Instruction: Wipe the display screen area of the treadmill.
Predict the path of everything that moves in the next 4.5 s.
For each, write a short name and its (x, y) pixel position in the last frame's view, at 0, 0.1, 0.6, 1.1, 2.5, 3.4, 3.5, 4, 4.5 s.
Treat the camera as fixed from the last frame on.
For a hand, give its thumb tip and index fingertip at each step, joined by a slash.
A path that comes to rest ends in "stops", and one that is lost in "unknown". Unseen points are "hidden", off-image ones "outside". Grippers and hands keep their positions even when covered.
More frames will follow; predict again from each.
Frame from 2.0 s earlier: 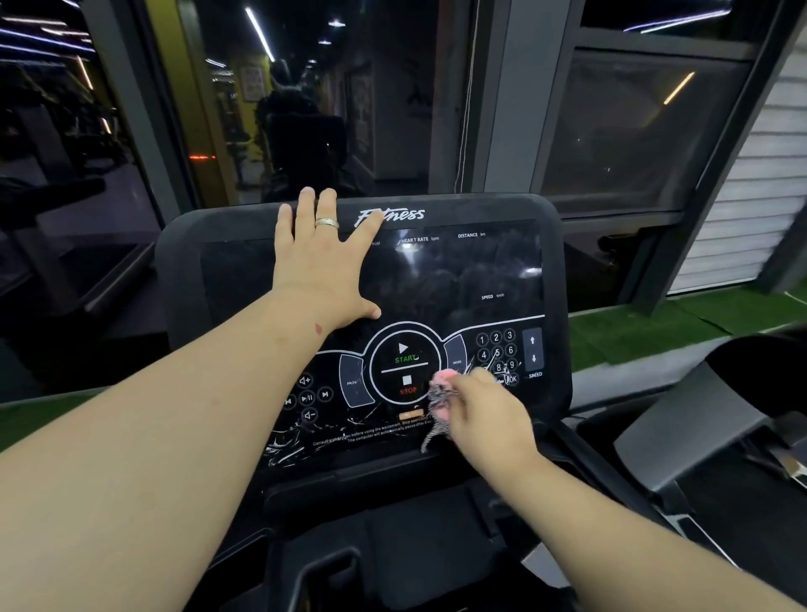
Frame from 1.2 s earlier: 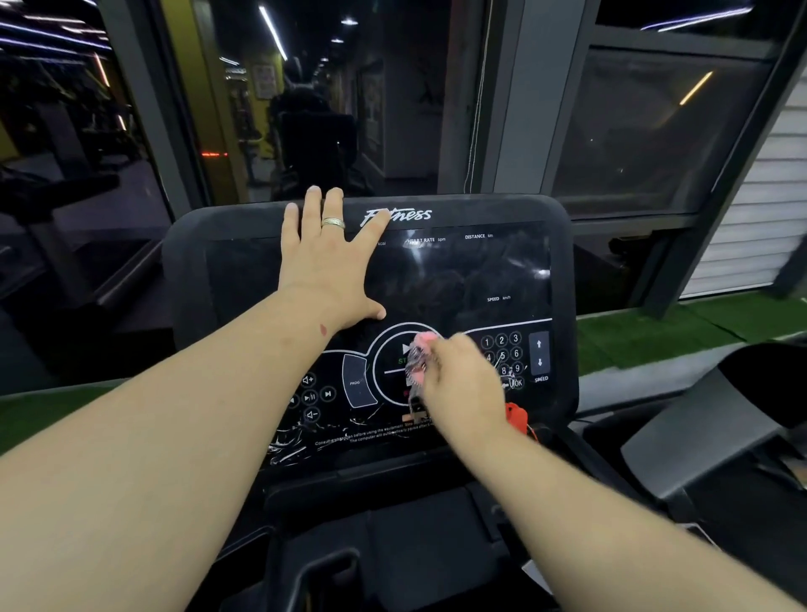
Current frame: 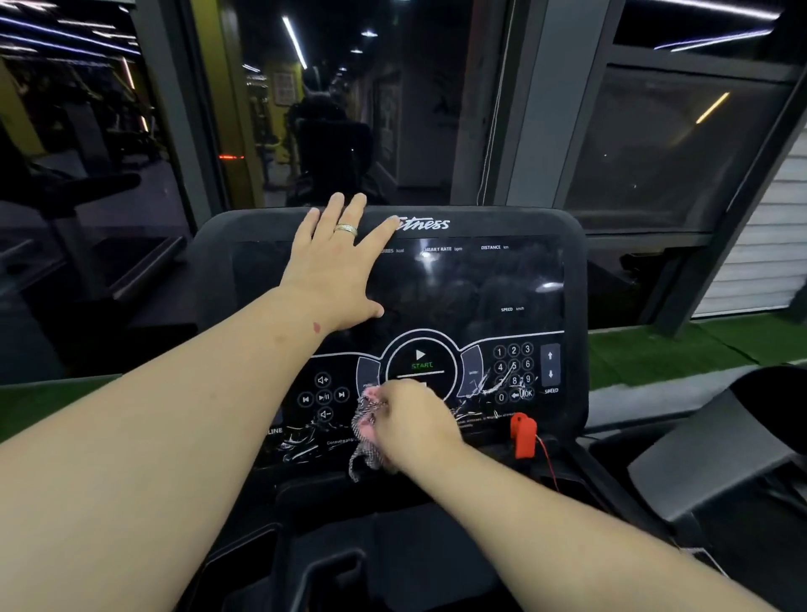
pink and gray cleaning cloth: (368, 425) (387, 388) (369, 365) (343, 367) (319, 370) (345, 424) (284, 402) (329, 436) (307, 431)
left hand: (388, 308)/(395, 208) (379, 312)/(383, 218) (318, 354)/(338, 305) (328, 372)/(334, 336) (290, 403)/(300, 369) (315, 460)/(330, 429) (273, 439)/(278, 411) (308, 481)/(322, 451) (282, 463)/(299, 432)
right hand: (375, 418)/(365, 398) (400, 383)/(386, 368) (370, 356)/(366, 336) (370, 349)/(336, 337) (382, 300)/(354, 275) (383, 298)/(355, 276) (384, 298)/(356, 275) (383, 301)/(355, 276) (358, 332)/(329, 312)

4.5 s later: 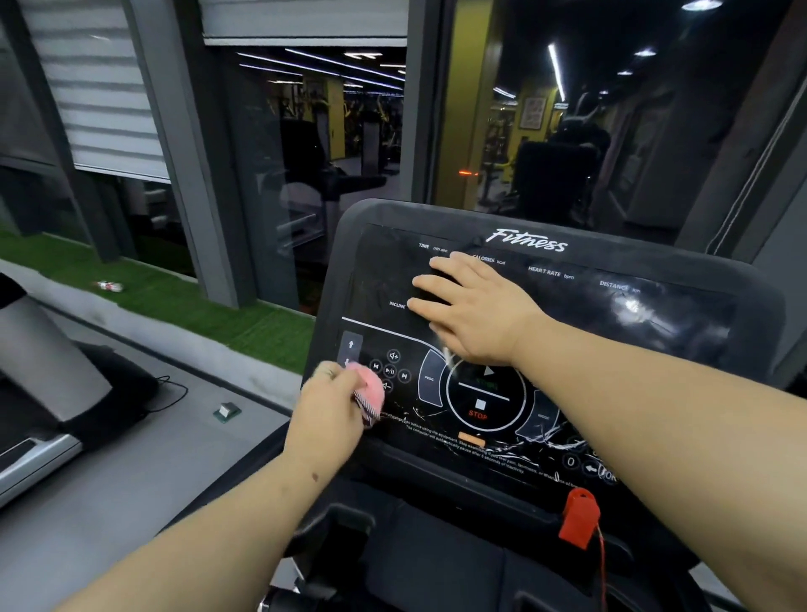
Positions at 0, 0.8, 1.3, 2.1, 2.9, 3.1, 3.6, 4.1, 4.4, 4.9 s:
pink and gray cleaning cloth: (367, 391) (340, 381) (352, 399) (340, 385) (359, 388) (357, 387) (372, 398) (432, 425) (402, 401) (454, 442)
left hand: (339, 405)/(361, 389) (308, 406)/(330, 390) (322, 408)/(341, 392) (315, 392)/(330, 375) (334, 408)/(352, 391) (331, 400)/(351, 382) (345, 414)/(360, 401) (405, 455)/(423, 437) (386, 423)/(397, 406) (424, 454)/(448, 451)

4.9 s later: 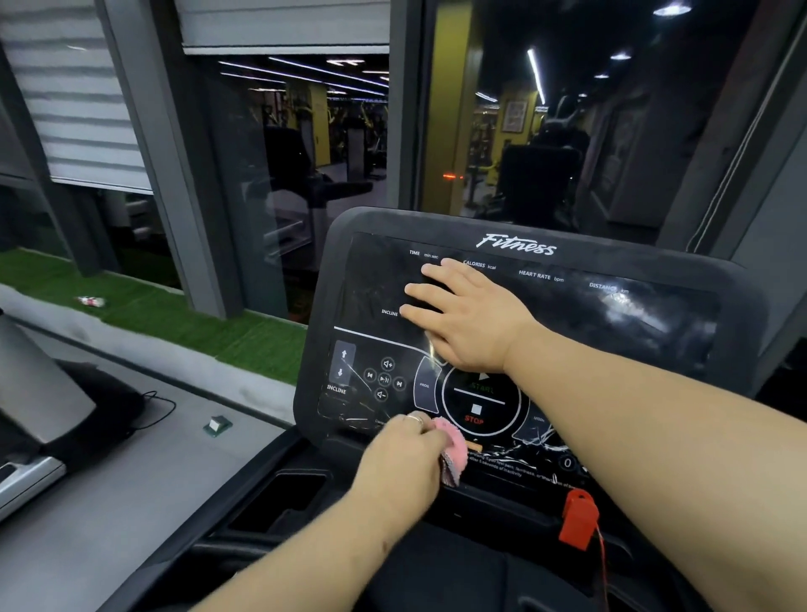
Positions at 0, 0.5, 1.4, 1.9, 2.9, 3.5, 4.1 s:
pink and gray cleaning cloth: (451, 449) (413, 394) (374, 400) (386, 369) (351, 401) (363, 413) (376, 422)
left hand: (422, 462)/(445, 458) (390, 411)/(399, 396) (354, 411)/(368, 382) (357, 387)/(378, 337) (365, 343)/(404, 273) stops
right hand: (428, 328)/(409, 304) (429, 326)/(411, 303) (428, 326)/(411, 306) (401, 383)/(386, 372) (346, 428)/(337, 431) (371, 445)/(353, 444) (381, 455)/(362, 441)

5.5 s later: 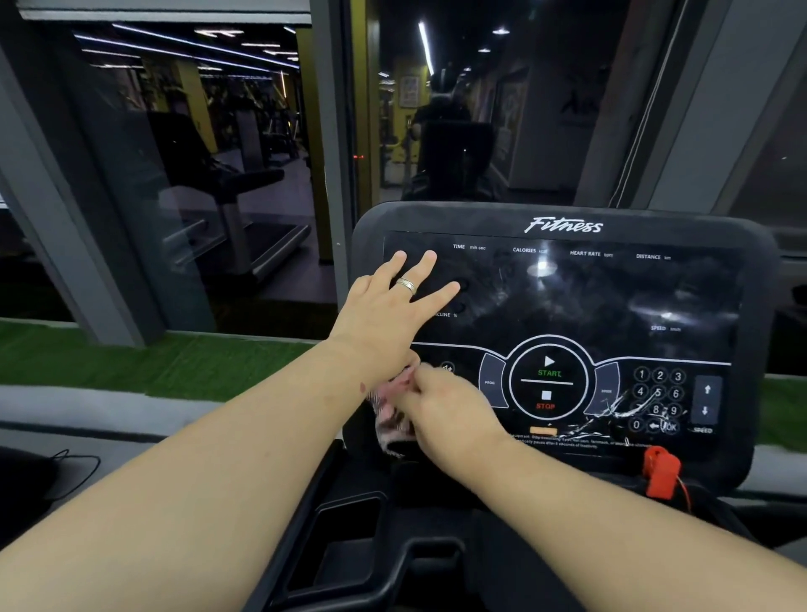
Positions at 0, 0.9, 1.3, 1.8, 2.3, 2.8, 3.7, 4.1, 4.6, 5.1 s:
pink and gray cleaning cloth: (393, 406) (429, 433) (495, 448) (494, 404) (463, 448) (389, 437) (524, 445) (532, 447) (577, 416) (580, 443)
left hand: (420, 351)/(457, 273) (420, 356)/(456, 272) (422, 356)/(457, 271) (419, 355)/(459, 272) (424, 357)/(461, 272) (422, 359)/(460, 272) (417, 355)/(459, 273) (490, 359)/(533, 280) (507, 379)/(547, 290) (548, 386)/(603, 304)
right hand: (414, 428)/(393, 400) (428, 437)/(436, 444) (520, 451)/(497, 449) (512, 411)/(489, 402) (496, 482)/(463, 462) (414, 475)/(407, 464) (534, 466)/(524, 456) (560, 462)/(534, 445) (614, 429)/(575, 394) (599, 454)/(564, 431)

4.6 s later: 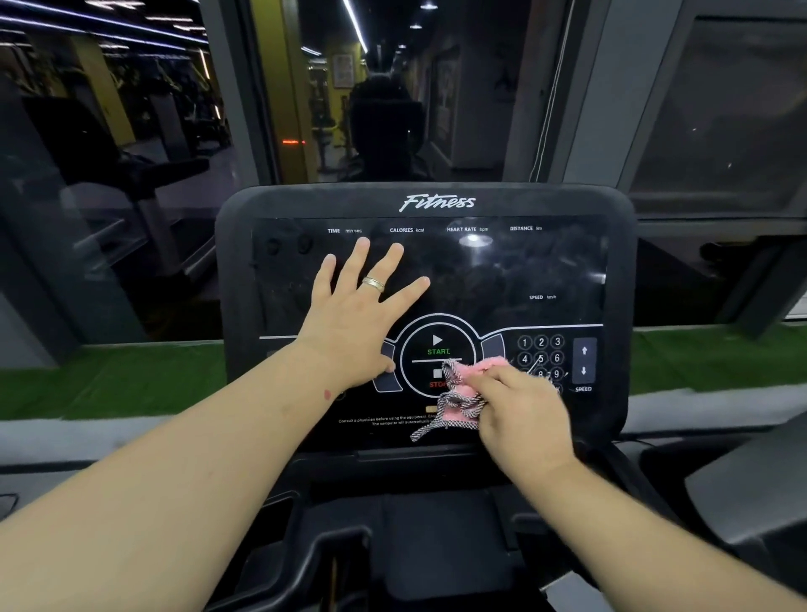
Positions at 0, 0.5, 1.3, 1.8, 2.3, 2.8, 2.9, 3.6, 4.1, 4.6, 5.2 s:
pink and gray cleaning cloth: (463, 391) (467, 417) (514, 386) (489, 400) (482, 408) (478, 416) (433, 434) (483, 417) (547, 365) (532, 397) (514, 398)
left hand: (396, 362)/(423, 269) (435, 364)/(476, 278) (439, 371)/(479, 283) stops
right hand: (495, 399)/(461, 369) (483, 424)/(454, 407) (529, 390)/(514, 376) (500, 410)/(481, 390) (502, 422)/(489, 416) (496, 440)/(485, 435) (449, 457)/(440, 453) (511, 440)/(489, 432) (572, 372)/(547, 353) (564, 406)/(525, 400) (530, 397)/(500, 392)

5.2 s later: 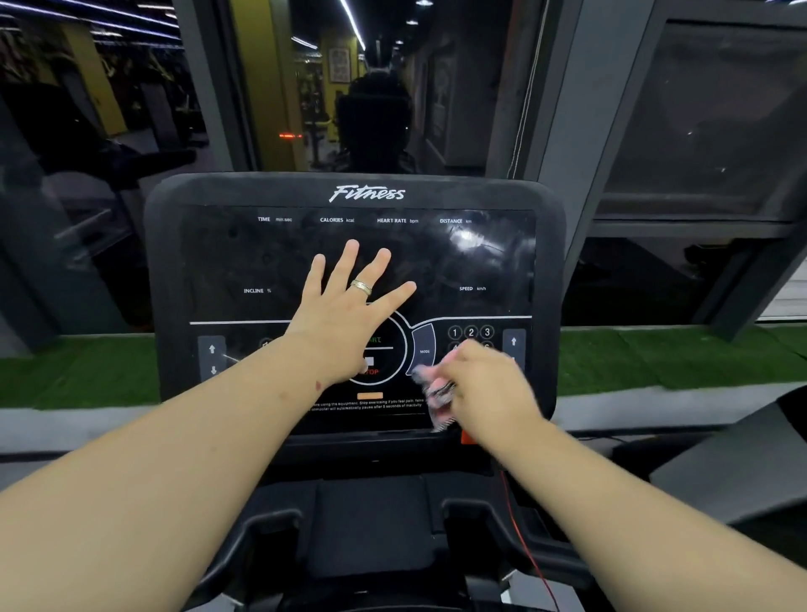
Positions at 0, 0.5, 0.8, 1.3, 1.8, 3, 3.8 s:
pink and gray cleaning cloth: (439, 386) (454, 362) (441, 377) (446, 374) (442, 374) (469, 363) (475, 367)
left hand: (371, 362)/(409, 272) (368, 363)/(408, 271) (369, 362)/(407, 272) (368, 361)/(407, 272) (369, 361)/(408, 271) (365, 357)/(409, 271) (391, 354)/(433, 266)
right hand: (454, 385)/(426, 380) (449, 391)/(454, 348) (442, 394)/(454, 367) (448, 397)/(464, 376) (464, 393)/(459, 374) (464, 369)/(481, 369) (501, 383)/(490, 368)

